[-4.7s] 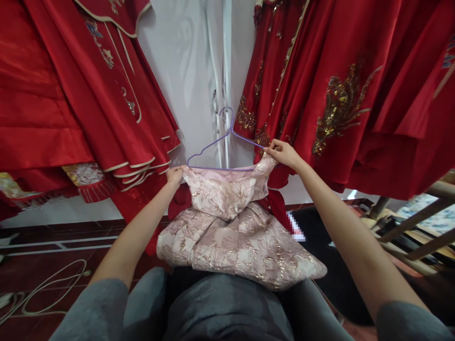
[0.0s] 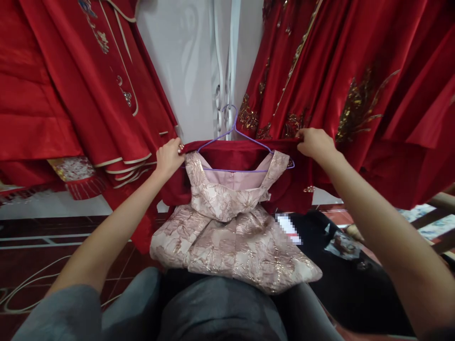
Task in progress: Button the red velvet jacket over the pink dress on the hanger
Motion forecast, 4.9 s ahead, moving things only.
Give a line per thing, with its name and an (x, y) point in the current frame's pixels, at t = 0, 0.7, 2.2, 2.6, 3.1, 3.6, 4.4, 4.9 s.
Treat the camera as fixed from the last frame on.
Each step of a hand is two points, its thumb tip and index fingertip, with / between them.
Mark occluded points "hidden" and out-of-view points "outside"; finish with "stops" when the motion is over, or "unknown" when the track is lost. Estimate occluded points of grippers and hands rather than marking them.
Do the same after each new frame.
red velvet jacket: (233, 156) (233, 160) (232, 167) (231, 167) (231, 164) (232, 164) (229, 173) (230, 173)
left hand: (184, 152)/(184, 147) (192, 163)/(192, 156) (227, 178)/(230, 175) (232, 179)/(233, 178) (232, 179)/(233, 180) (234, 179)/(238, 179) (216, 227)/(221, 208) (209, 197)/(212, 189)
right hand: (298, 145)/(296, 141) (282, 171)/(279, 165) (234, 175)/(234, 171) (234, 175)/(233, 171) (234, 176)/(233, 169) (237, 183)/(234, 165) (226, 197)/(228, 188) (218, 190)/(216, 186)

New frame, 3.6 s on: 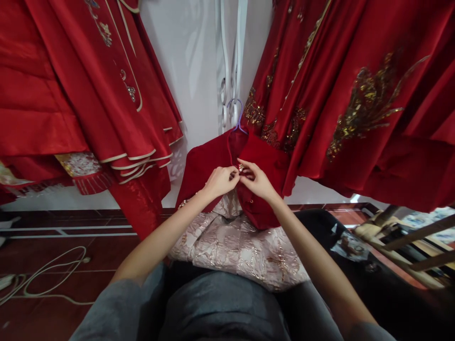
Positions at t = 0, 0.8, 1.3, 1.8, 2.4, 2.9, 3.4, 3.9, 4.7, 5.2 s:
red velvet jacket: (237, 161) (234, 170) stops
left hand: (238, 177)/(242, 176) (219, 225)/(225, 206) (212, 194)/(215, 186) (215, 193)/(217, 183) (213, 190)/(214, 183) (214, 184)/(215, 181) (215, 185)/(217, 182) (213, 184)/(215, 182) (208, 202)/(216, 203) (207, 210)/(219, 204)
right hand: (241, 180)/(238, 162) (230, 195)/(232, 186) (222, 187)/(219, 183) (225, 190)/(220, 185) (222, 189)/(218, 184) (220, 184)/(216, 181) (218, 184)/(218, 182) (218, 182)/(220, 181) (230, 209)/(229, 205) (229, 210)/(227, 207)

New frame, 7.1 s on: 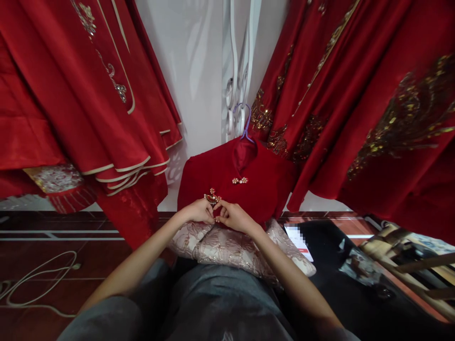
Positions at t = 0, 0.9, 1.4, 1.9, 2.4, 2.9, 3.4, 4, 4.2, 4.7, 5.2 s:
left hand: (211, 223)/(212, 221) (209, 221)/(212, 219) (211, 223)/(212, 218) (210, 219)/(212, 219) (203, 226)/(210, 211) (212, 222)/(213, 217) (213, 222)/(213, 219) (216, 196)/(215, 197) (214, 192)/(215, 192) (216, 191)/(219, 194) (240, 184)/(241, 181)
right hand: (218, 219)/(214, 211) (218, 220)/(215, 211) (218, 218)/(214, 210) (218, 218)/(214, 211) (224, 225)/(218, 205) (229, 224)/(226, 214) (222, 222)/(222, 219) (228, 228)/(229, 225) (229, 227)/(230, 225) (227, 227)/(228, 225) (248, 222)/(244, 216)

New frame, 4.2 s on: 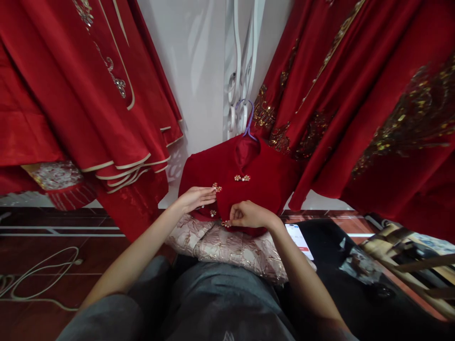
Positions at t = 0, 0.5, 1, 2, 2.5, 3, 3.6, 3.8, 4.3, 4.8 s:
pink brocade dress: (226, 245) (226, 245) (226, 245) (226, 245) (226, 245) (226, 245) (226, 245) (226, 245) (240, 227) (240, 228)
red velvet jacket: (239, 180) (239, 180) (245, 181) (258, 179) (253, 188) (244, 156) (242, 156) (243, 158) (190, 204) (190, 204)
left hand: (215, 190)/(217, 190) (217, 189)/(221, 192) (242, 183)/(243, 179) (246, 184)/(246, 182) (239, 174)/(238, 170) (208, 174)/(205, 148) (186, 155)/(191, 150) (192, 167)/(194, 168) (197, 174)/(201, 162) (195, 157)/(191, 160)
right hand: (230, 225)/(231, 223) (228, 225)/(229, 224) (250, 221)/(246, 215) (259, 207)/(253, 201) (252, 165)/(256, 158) (263, 168)/(280, 159) (287, 152)/(288, 157) (287, 157)/(291, 158) (299, 167)/(299, 174) (307, 177)/(302, 173)

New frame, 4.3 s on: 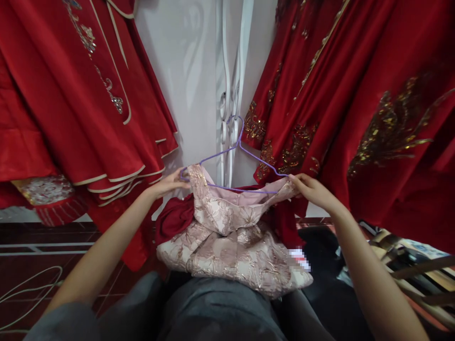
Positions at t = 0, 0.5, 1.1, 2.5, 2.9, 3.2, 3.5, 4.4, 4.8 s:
left hand: (192, 185)/(196, 173) (189, 168)/(186, 171) (219, 195)/(216, 197) (238, 204)/(236, 207) (245, 204)/(244, 208) (236, 189)/(237, 194) (185, 172)/(187, 175) (189, 167)/(191, 170) (184, 173)/(186, 171)
right hand: (289, 177)/(290, 183) (298, 186)/(293, 182) (273, 200)/(269, 201) (301, 187)/(301, 187) (284, 168)/(281, 167) (276, 167)/(274, 163) (275, 166)/(275, 166) stops

